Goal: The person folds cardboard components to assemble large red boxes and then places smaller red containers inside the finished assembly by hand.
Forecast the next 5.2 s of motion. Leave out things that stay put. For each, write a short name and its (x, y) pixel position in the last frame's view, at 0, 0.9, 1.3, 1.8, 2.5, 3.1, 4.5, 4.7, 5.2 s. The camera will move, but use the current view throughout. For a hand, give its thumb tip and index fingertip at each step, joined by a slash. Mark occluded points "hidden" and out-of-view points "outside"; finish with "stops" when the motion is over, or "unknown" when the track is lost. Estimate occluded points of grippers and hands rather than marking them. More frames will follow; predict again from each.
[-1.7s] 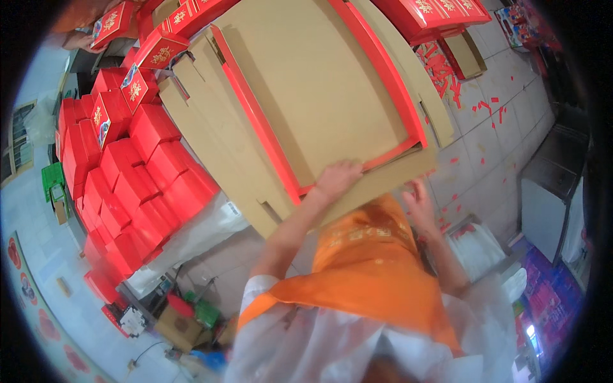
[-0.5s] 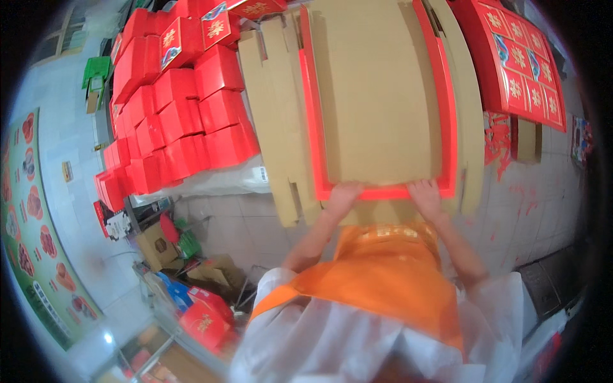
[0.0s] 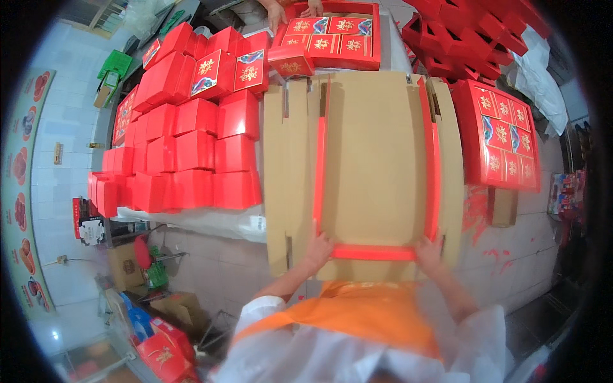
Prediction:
large red cardboard tray: (375, 168) (365, 185) (362, 200) (367, 211) (367, 215) (367, 214) (368, 218) stops
left hand: (329, 257)/(327, 245) (316, 226)/(307, 208) (325, 158)/(321, 152) (347, 164)/(337, 162) (355, 162)/(349, 160) (373, 164)/(369, 159) (360, 215)/(367, 201) (348, 181)/(347, 155) (341, 172)/(343, 161)
right hand: (420, 249)/(418, 245) (422, 217)/(433, 197) (409, 146)/(411, 141) (391, 158)/(395, 153) (392, 156)/(396, 156) (388, 165)/(387, 162) (396, 189)/(389, 172) (393, 194)/(388, 171) (421, 174)/(414, 157)

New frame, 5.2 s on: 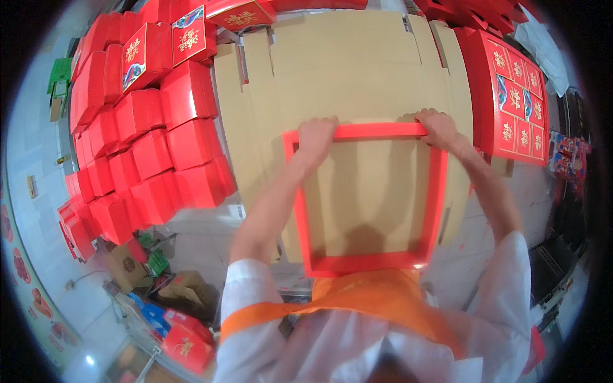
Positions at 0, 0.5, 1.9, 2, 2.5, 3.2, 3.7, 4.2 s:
large red cardboard tray: (369, 198) (368, 196) (361, 198) (363, 194) (362, 193) (377, 185) hidden hidden
left hand: (327, 142)/(327, 128) (296, 140)/(290, 126) (411, 139)/(418, 119) (434, 127)/(434, 116) (434, 125)/(435, 118) (321, 251)/(315, 237) (351, 142)/(329, 122) (354, 156)/(335, 135)
right hand: (425, 140)/(417, 120) (434, 132)/(441, 106) (428, 165)/(442, 150) (428, 165)/(441, 149) (428, 166)/(438, 149) (431, 244)/(440, 228) (584, 174)/(583, 156) unknown

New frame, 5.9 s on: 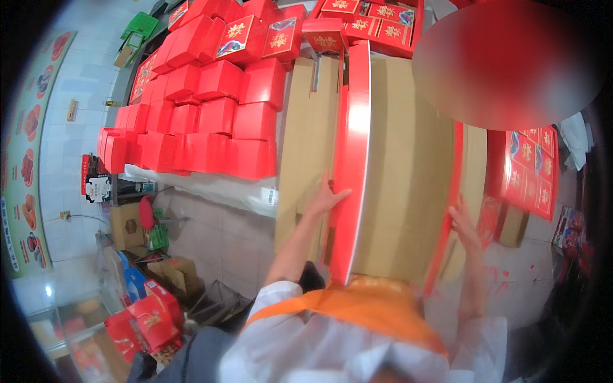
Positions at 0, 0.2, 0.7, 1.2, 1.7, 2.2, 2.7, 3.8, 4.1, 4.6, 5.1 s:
large red cardboard tray: (400, 177) (399, 174) (395, 170) (390, 185) (381, 177) (396, 177) (398, 172) (400, 183) (398, 179) (407, 165) (403, 154)
left hand: (348, 187)/(331, 169) (366, 189)/(332, 165) (339, 185)/(330, 169) (307, 229)/(323, 218) (331, 223)/(329, 215) (361, 226)/(359, 221) (362, 225)/(361, 223) (381, 242)/(393, 241) (379, 241)/(392, 239) (391, 238)/(398, 238) (360, 243)/(367, 230)
right hand: (451, 208)/(457, 199) (431, 202)/(453, 184) (438, 206)/(454, 191) (450, 205)/(464, 186) (453, 252)/(446, 236) (430, 254)/(429, 247) (418, 243)/(424, 241) (424, 287)/(425, 285) (406, 293)/(401, 290) (412, 258)/(409, 242) (410, 250)/(407, 233)

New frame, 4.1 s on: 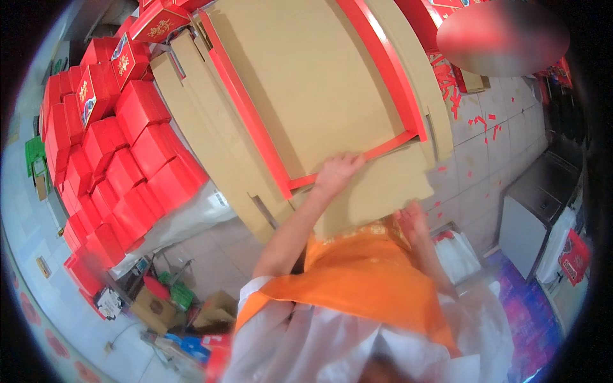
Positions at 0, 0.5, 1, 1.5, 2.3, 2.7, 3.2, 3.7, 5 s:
large red cardboard tray: (311, 96) (302, 83) (293, 83) (305, 81) (297, 73) (296, 79) (317, 104) (331, 135) (332, 135)
left hand: (349, 169)/(361, 158) (358, 158)/(366, 153) (330, 184)/(326, 167) (318, 189)/(308, 180) (299, 189)/(295, 180) (304, 196)/(298, 183) (237, 99)/(212, 98) (275, 91)/(266, 93) (315, 81)/(312, 77)
right hand: (413, 200)/(405, 200) (394, 164)/(379, 151) (387, 157)/(371, 143) (392, 141)/(388, 133) (400, 136)/(393, 127) (398, 150)/(393, 133) (367, 22)/(375, 14) (338, 61)/(337, 53) (320, 50)/(311, 39)

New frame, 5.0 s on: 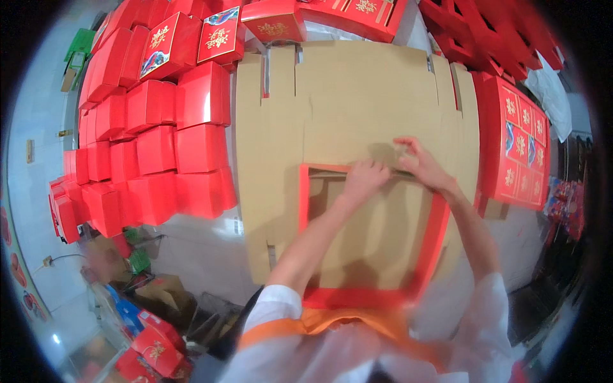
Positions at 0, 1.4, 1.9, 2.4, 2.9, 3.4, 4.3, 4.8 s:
large red cardboard tray: (369, 235) (369, 240) (371, 235) (372, 236) (374, 234) (369, 235) (365, 233) (401, 219)
left hand: (380, 179)/(380, 173) (339, 192)/(341, 158) (338, 163)/(343, 159) (312, 172)/(302, 160) (313, 172)/(300, 165) (312, 173)/(301, 166) (298, 259)/(299, 248) (320, 268)/(305, 245)
right hand: (402, 158)/(400, 141) (403, 209)/(400, 185) (435, 176)/(429, 163) (443, 176)/(458, 160) (440, 179)/(454, 168) (441, 179)/(456, 170) (418, 268)/(427, 255) (429, 277)/(436, 261)

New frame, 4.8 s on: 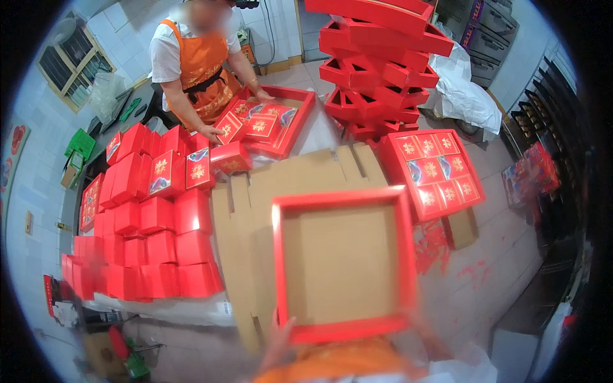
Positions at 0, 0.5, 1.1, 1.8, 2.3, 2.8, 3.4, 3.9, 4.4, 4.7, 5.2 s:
large red cardboard tray: (343, 265) (362, 261) (387, 222) (296, 261) stops
small red box with gold lettering: (160, 281) (160, 281) (160, 281) (160, 281) (160, 281) (160, 281) (167, 258) (235, 261) (303, 237) (303, 237) (299, 224)
small plain red box: (122, 282) (122, 282) (122, 282) (122, 282) (122, 282) (122, 282) (123, 266) (130, 278) (239, 283) (274, 277) (268, 259)
left hand: (294, 317)/(281, 305) (300, 301)/(294, 293) (295, 286)/(301, 281) (234, 311)/(233, 309) (208, 286)/(203, 284) (219, 285)/(212, 285) (133, 282)/(132, 285) (130, 291)/(134, 287) (241, 301)/(241, 295) (267, 287)/(259, 275) (277, 268)/(254, 255)
right hand: (401, 308)/(405, 295) (410, 316)/(415, 306) (428, 303)/(429, 295) (376, 273)/(381, 262) (327, 296)/(329, 284) (230, 276)/(238, 266) (179, 260)/(188, 249) (240, 270)/(251, 250) (318, 290)/(327, 274) (320, 280)/(324, 257) (299, 240)/(303, 209)

